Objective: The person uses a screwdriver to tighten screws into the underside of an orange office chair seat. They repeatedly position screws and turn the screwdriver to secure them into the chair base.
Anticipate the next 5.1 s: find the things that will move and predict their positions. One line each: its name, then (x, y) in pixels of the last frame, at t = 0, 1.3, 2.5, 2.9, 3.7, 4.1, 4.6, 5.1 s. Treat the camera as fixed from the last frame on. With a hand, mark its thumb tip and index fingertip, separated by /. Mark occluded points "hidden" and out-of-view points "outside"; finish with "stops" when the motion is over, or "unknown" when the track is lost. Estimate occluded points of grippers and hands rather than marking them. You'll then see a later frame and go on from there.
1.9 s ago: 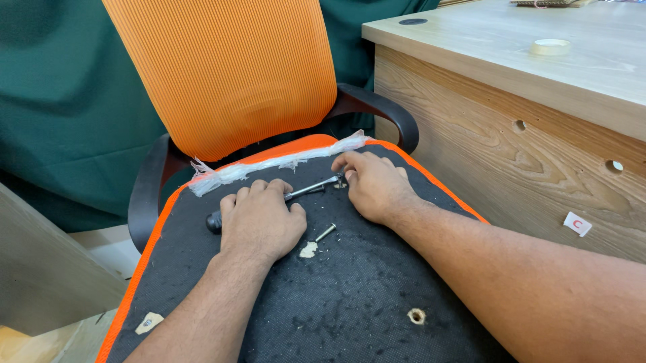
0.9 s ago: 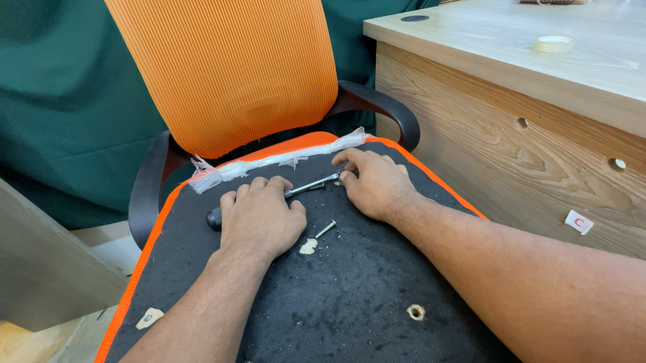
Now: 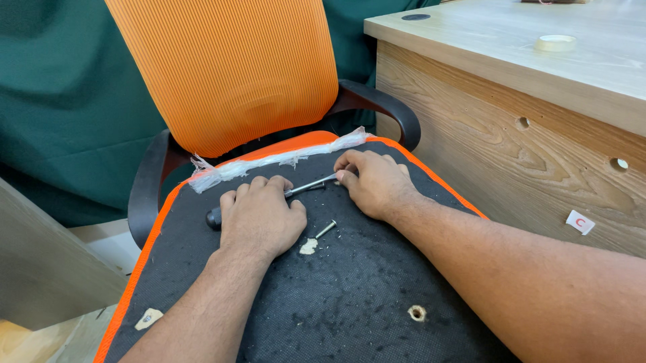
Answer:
right hand: (339, 178)/(340, 176) (337, 172)/(332, 174) (331, 175)/(342, 174) (335, 179)/(341, 174) (339, 172)/(331, 168) (338, 172)/(339, 157) (338, 175)/(336, 171) (332, 173)/(338, 166)

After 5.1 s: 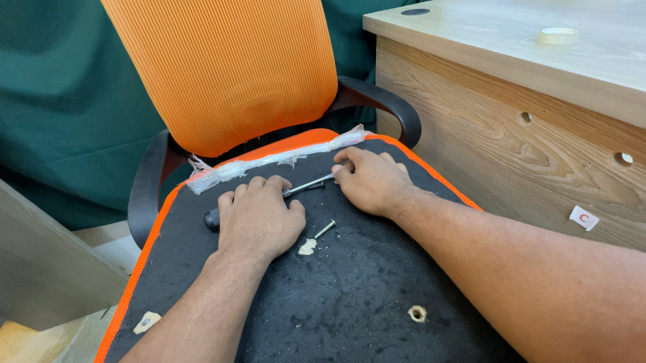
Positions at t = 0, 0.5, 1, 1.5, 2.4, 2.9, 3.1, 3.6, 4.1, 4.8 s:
right hand: (332, 170)/(338, 163) (331, 183)/(343, 182) (331, 186)/(349, 181) (333, 182)/(344, 179) (335, 181)/(341, 176) (332, 185)/(345, 180) (335, 182)/(340, 182) (332, 178)/(338, 178) (334, 179)/(342, 174) (334, 182)/(338, 179)

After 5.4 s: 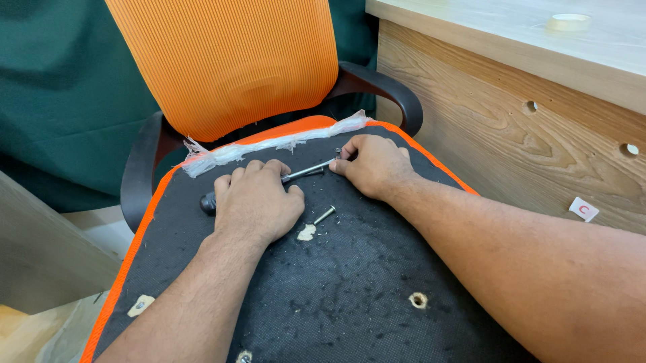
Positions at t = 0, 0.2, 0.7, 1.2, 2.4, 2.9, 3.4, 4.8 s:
black-handled screwdriver: (266, 184) (266, 186) (266, 186) (266, 185) (263, 175) (267, 182) (251, 191) (211, 106)
dark metal screw: (338, 153) (339, 154) (340, 154) (341, 155) (339, 169) (342, 175) (299, 182) hidden
orange-edged chair seat with black underside: (321, 250) (321, 250) (321, 250) (321, 250) (318, 248) (307, 246) (306, 260) (301, 261)
left hand: (293, 196)/(283, 177) (293, 195)/(282, 175) (294, 195)/(282, 175) (293, 196)/(282, 177) (295, 183)/(281, 160) (298, 193)/(284, 170) (258, 205)/(233, 186) (235, 194)/(228, 199)
right hand: (331, 169)/(344, 169) (334, 169)/(336, 167) (329, 171)/(344, 162) (331, 170)/(342, 169) (331, 182)/(327, 176) (332, 188)/(323, 180) (307, 205)/(300, 176) (202, 142)/(206, 137)

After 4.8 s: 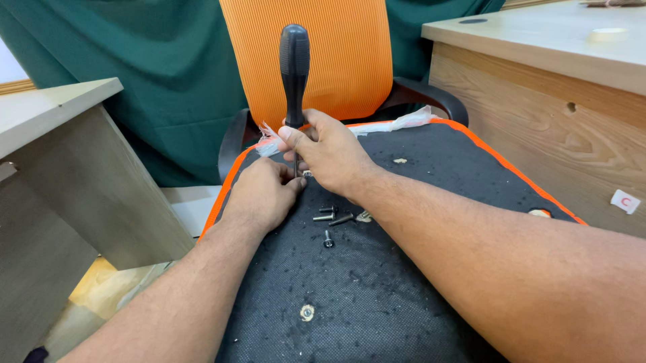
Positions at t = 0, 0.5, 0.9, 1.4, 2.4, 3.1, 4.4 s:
black-handled screwdriver: (295, 101) (300, 107) (307, 109) (308, 109) (304, 114) (289, 116) (307, 116)
right hand: (285, 131)/(286, 129) (294, 140)/(296, 122) (298, 138)/(304, 114) (304, 144)/(306, 123) (296, 119)/(304, 105) (288, 154)/(290, 149) (299, 158)/(305, 168)

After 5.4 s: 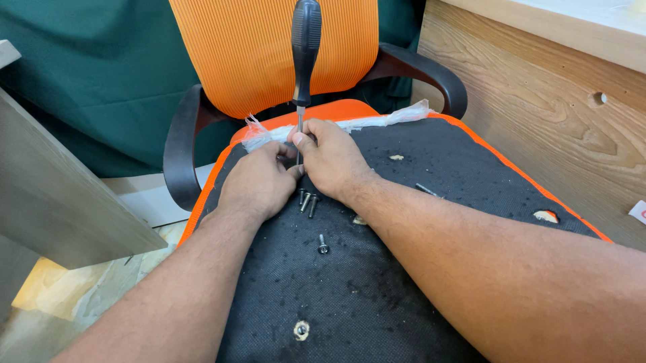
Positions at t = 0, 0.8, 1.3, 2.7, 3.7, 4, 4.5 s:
black-handled screwdriver: (303, 87) (294, 81) (287, 78) (301, 79) (296, 83) (303, 82) (293, 84)
left hand: (303, 170)/(290, 161) (300, 161)/(296, 160) (303, 157)/(295, 162) (307, 169)/(300, 170) (306, 167)/(296, 173) (307, 167)/(298, 176) (302, 164)/(296, 170)
right hand: (292, 135)/(298, 144) (293, 114)/(295, 109) (286, 95)/(283, 96) (300, 135)/(300, 131) (292, 142)/(294, 128) (294, 141)/(308, 139) (292, 138)/(296, 136)

